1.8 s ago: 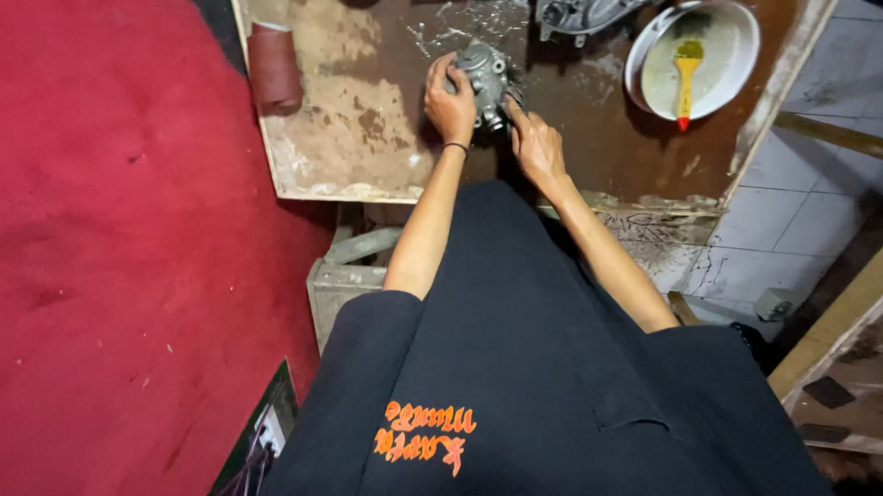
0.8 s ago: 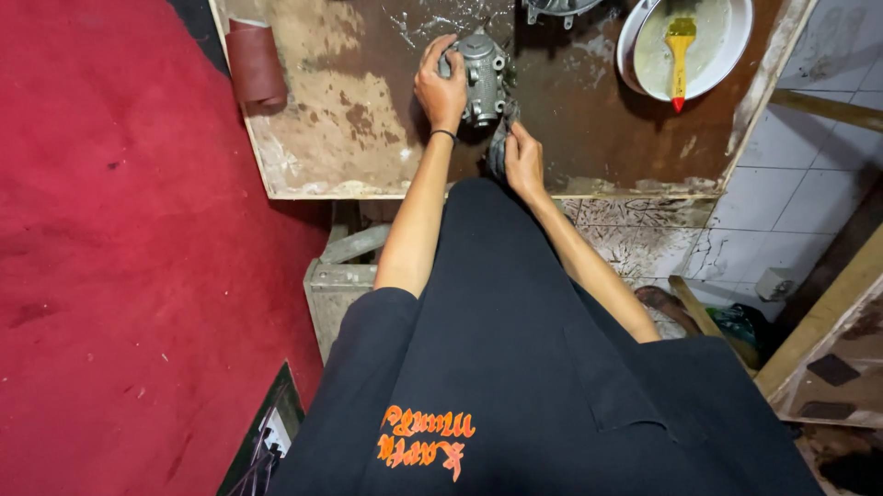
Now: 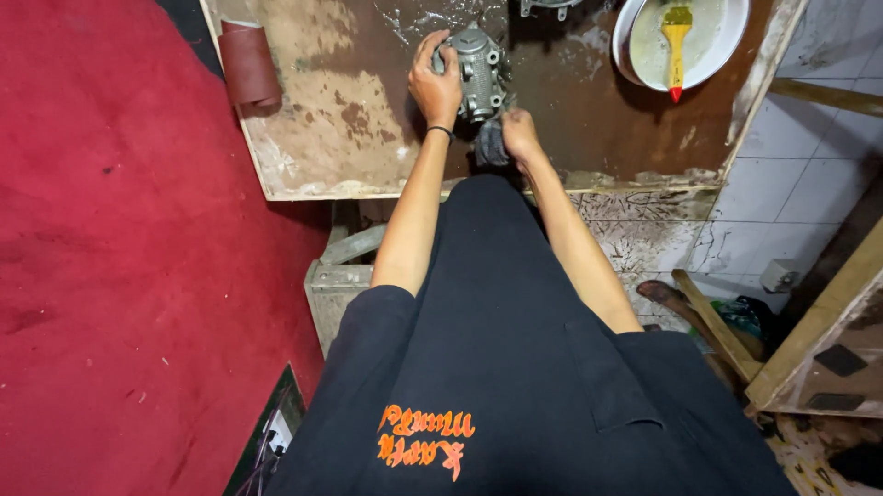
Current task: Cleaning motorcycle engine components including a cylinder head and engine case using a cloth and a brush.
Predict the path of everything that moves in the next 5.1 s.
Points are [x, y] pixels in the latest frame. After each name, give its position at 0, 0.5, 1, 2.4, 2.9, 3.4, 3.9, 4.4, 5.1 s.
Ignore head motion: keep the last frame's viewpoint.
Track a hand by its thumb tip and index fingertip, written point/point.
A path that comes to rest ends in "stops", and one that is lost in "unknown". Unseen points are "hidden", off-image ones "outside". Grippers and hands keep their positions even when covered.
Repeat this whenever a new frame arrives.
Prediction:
dark gray cloth: [493, 141] [471, 127] [509, 112] [496, 119] [508, 75] [509, 102] [501, 125] [495, 84] [488, 41]
left hand: [447, 46]/[445, 31] [450, 45]/[448, 30] [441, 46]/[439, 31] [437, 45]/[434, 31] [439, 49]/[432, 31] [444, 48]/[438, 32] [446, 46]/[444, 30] [444, 49]/[440, 31] [441, 41]/[436, 70]
right hand: [503, 111]/[499, 121] [493, 113]/[467, 96] [516, 105]/[515, 99] [514, 85]/[490, 97] [511, 77]/[501, 82] [517, 80]/[505, 79] [505, 95]/[495, 111] [504, 87]/[506, 74] [489, 53]/[491, 47]

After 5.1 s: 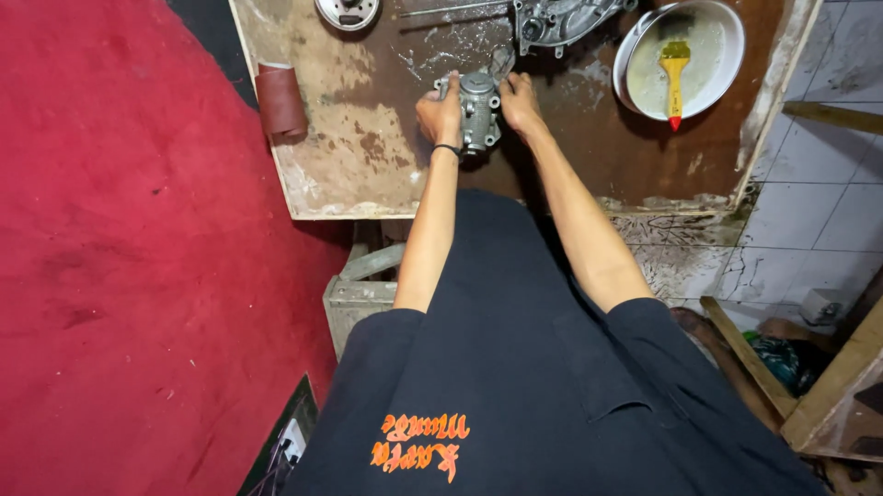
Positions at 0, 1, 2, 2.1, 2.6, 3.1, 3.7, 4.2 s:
gray metal cylinder head: [473, 110] [471, 96] [471, 88] [471, 87] [466, 88] stops
dark gray cloth: [502, 72] [524, 98] [494, 132] [496, 132] [501, 118] [502, 115] [499, 132] [499, 126]
left hand: [456, 73]/[452, 99] [485, 80]/[448, 92] [477, 66]/[446, 68] stops
right hand: [503, 82]/[506, 76] [521, 107]/[524, 98] [497, 111]/[483, 116] [504, 101]/[487, 111] [506, 124]/[494, 109] [506, 128]/[510, 118] [489, 113]/[494, 118] [498, 118]/[492, 112]

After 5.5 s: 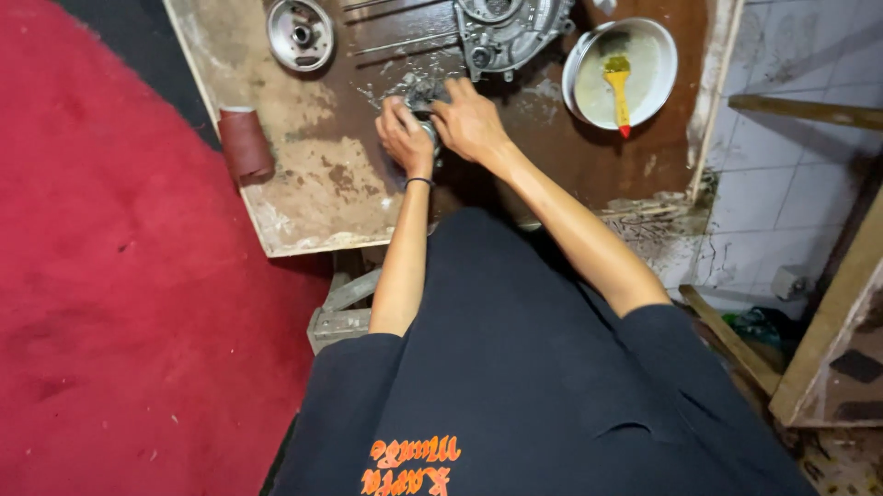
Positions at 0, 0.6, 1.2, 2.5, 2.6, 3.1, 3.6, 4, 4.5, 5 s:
right hand: [435, 118]/[438, 109] [429, 122]/[434, 117] [435, 135]/[441, 131] [443, 122]/[427, 103] [454, 128]/[436, 116] [433, 134]/[419, 123] [434, 138]/[427, 116] [437, 126]/[423, 108] [427, 124]/[422, 102] [427, 125]/[422, 99]

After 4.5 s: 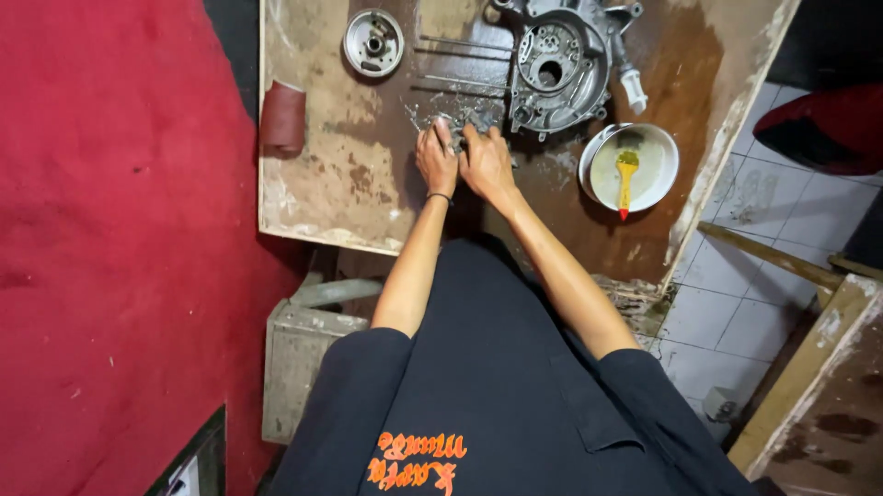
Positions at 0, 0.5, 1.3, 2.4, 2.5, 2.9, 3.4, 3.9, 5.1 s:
dark gray cloth: [476, 127] [478, 123] [469, 136] [469, 130] [469, 129] [475, 149] [498, 160] [476, 145] [461, 150]
left hand: [442, 124]/[445, 124] [442, 122]/[445, 119] [435, 119]/[444, 124] [430, 118]/[442, 119] [431, 118]/[442, 120] [432, 121]/[441, 122] [432, 117]/[445, 122] [413, 111]/[409, 121] [414, 114]/[421, 111]
right hand: [464, 152]/[466, 132] [463, 153]/[466, 130] [464, 144]/[470, 143] [461, 145]/[470, 143] [462, 156]/[469, 157] [467, 167]/[474, 166] [493, 169]/[494, 169] [462, 167]/[467, 158] [451, 184]/[448, 170]

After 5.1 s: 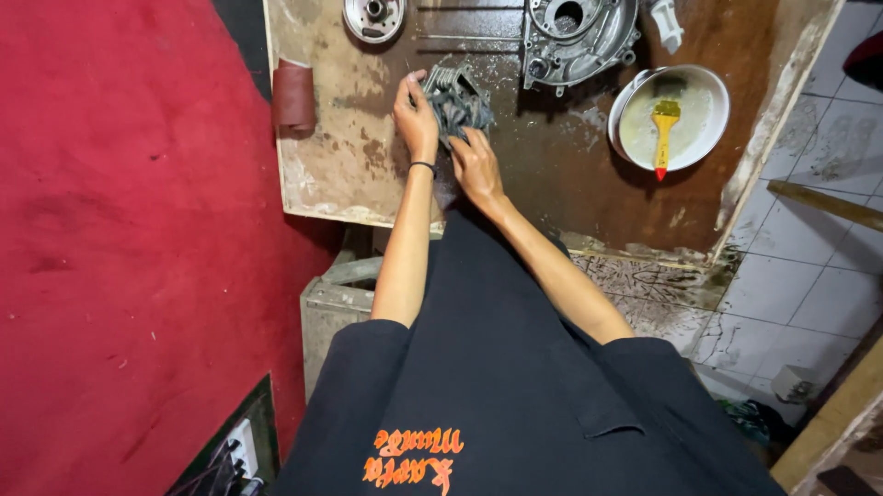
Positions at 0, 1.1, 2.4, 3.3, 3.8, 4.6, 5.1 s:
dark gray cloth: [465, 113] [474, 99] [471, 102] [475, 109] [472, 113] [481, 72] [481, 80]
right hand: [456, 151]/[452, 136] [457, 119]/[461, 105] [460, 124]/[465, 108] [459, 135]/[463, 118] [454, 140]/[460, 124] [470, 102]/[475, 84] [475, 105]/[482, 94]

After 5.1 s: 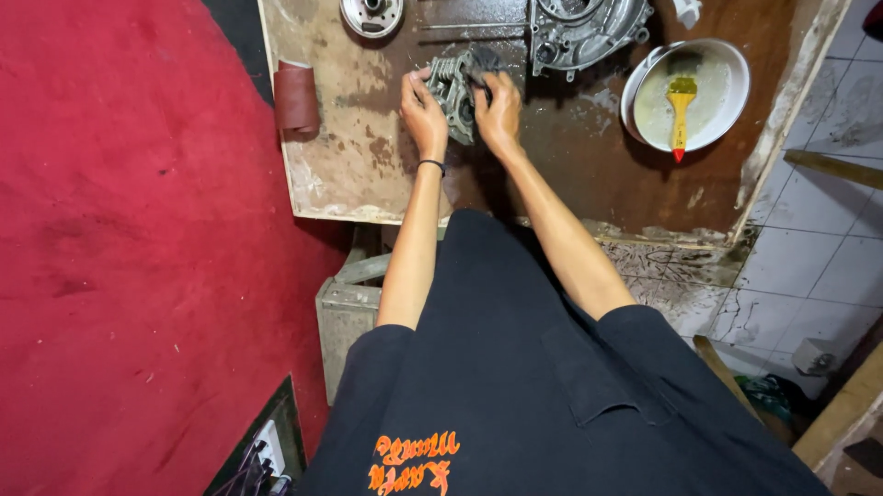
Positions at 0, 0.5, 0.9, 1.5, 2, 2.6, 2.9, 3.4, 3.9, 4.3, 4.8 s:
gray metal cylinder head: [453, 95] [452, 95] [452, 96] [460, 100] [459, 102] [455, 103] [454, 90] [452, 111] [497, 90] [497, 109] [509, 119]
dark gray cloth: [484, 66] [479, 69] [480, 69] [484, 148] [489, 145] [565, 153] [564, 144] [562, 141] [553, 142] [546, 111] [557, 114]
left hand: [415, 75]/[424, 72] [414, 75]/[424, 72] [413, 75]/[423, 72] [412, 77]/[425, 76] [412, 77]/[424, 75] [429, 75]/[425, 72] [477, 76]/[487, 48] [462, 73]/[455, 72] [503, 130]/[502, 92] [497, 153]/[501, 123] [514, 161]/[521, 138]
right hand: [479, 93]/[486, 80] [480, 94]/[480, 76] [483, 86]/[477, 68] [478, 156]/[484, 144] [493, 166]/[492, 149] [566, 149]/[578, 153] [552, 145]/[560, 144] [561, 144]/[559, 145] [554, 141]/[547, 140] [533, 119]/[543, 104] [545, 128]/[541, 121]

